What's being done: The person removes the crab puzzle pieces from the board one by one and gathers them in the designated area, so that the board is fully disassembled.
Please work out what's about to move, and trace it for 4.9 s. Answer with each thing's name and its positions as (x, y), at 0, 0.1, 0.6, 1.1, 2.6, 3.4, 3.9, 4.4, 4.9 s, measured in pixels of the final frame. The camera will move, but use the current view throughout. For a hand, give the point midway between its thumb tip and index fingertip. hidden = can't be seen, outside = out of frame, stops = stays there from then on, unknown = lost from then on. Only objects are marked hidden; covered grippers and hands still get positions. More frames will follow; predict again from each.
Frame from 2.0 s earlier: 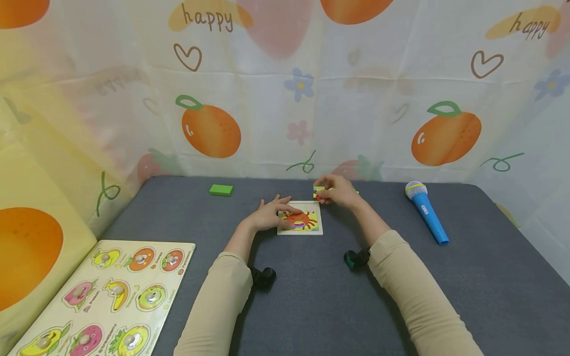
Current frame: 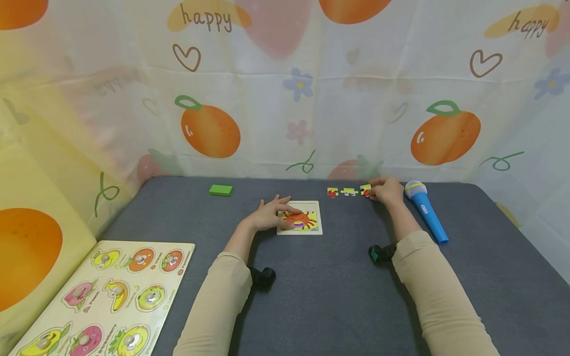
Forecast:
right hand: (363, 187) (364, 188) (363, 188) (362, 184) (282, 211) stops

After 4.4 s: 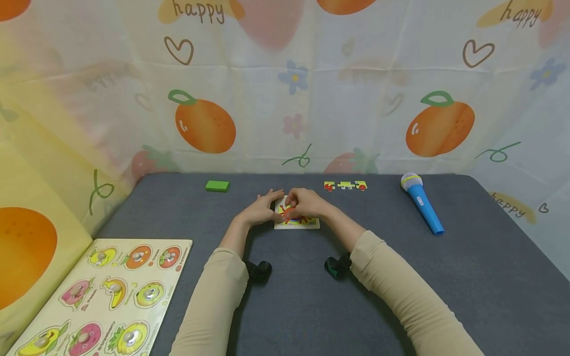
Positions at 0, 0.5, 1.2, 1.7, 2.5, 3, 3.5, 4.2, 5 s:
yellow edge puzzle piece with crab's left legs: (282, 210) (282, 209) (283, 207) (284, 207) (284, 205) (285, 201) (299, 194) (323, 195) (329, 199)
right hand: (281, 210) (281, 209) (281, 206) (281, 206) (282, 205) (283, 199) (296, 192) (319, 192) (325, 197)

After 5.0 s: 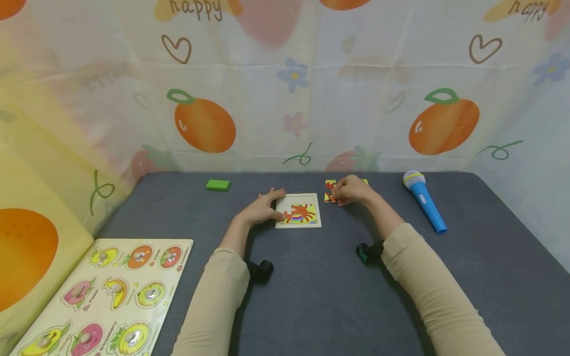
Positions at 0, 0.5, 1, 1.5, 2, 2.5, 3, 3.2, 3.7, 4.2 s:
right hand: (326, 196) (327, 196) (327, 196) (328, 196) (328, 196) (327, 192) (309, 191) (300, 196) (291, 207) (292, 209)

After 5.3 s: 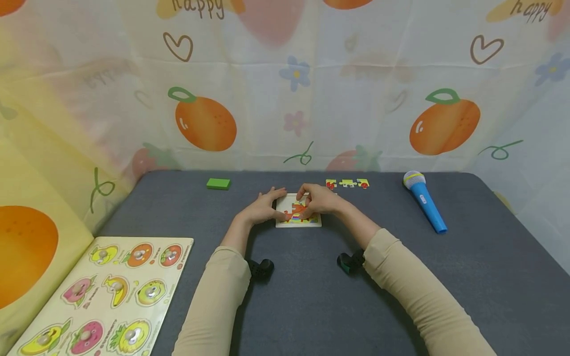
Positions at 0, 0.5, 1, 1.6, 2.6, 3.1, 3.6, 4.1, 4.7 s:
orange crab body puzzle piece: (298, 209) (298, 208) (298, 207) (298, 206) (303, 200) (312, 196) (326, 191) (342, 189) (350, 195)
right hand: (293, 208) (294, 207) (293, 205) (292, 199) (298, 192) (306, 189) (321, 184) (336, 182) (345, 188)

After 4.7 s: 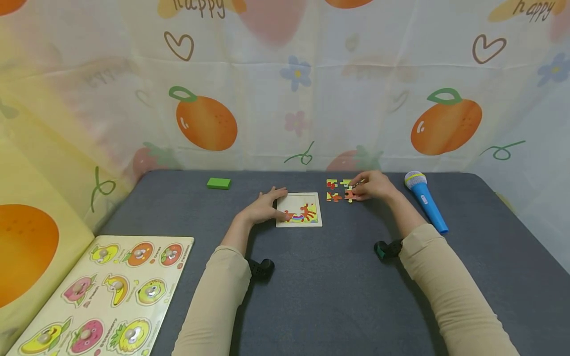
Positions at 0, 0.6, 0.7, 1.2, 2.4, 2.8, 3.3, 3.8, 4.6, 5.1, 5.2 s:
right hand: (346, 187) (345, 190) (345, 190) (346, 190) (318, 192) (308, 197) (303, 204) (303, 210) stops

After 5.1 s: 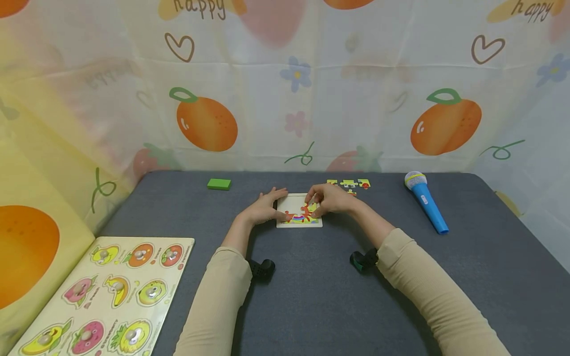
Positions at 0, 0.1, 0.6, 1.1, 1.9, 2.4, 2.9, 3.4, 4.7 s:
yellow edge puzzle piece with crab's right legs: (310, 209) (310, 209) (310, 208) (310, 208) (310, 208) (310, 207) (311, 204) (328, 193) (367, 194)
right hand: (303, 210) (304, 210) (304, 210) (305, 211) (305, 210) (304, 207) (306, 203) (321, 189) (363, 193)

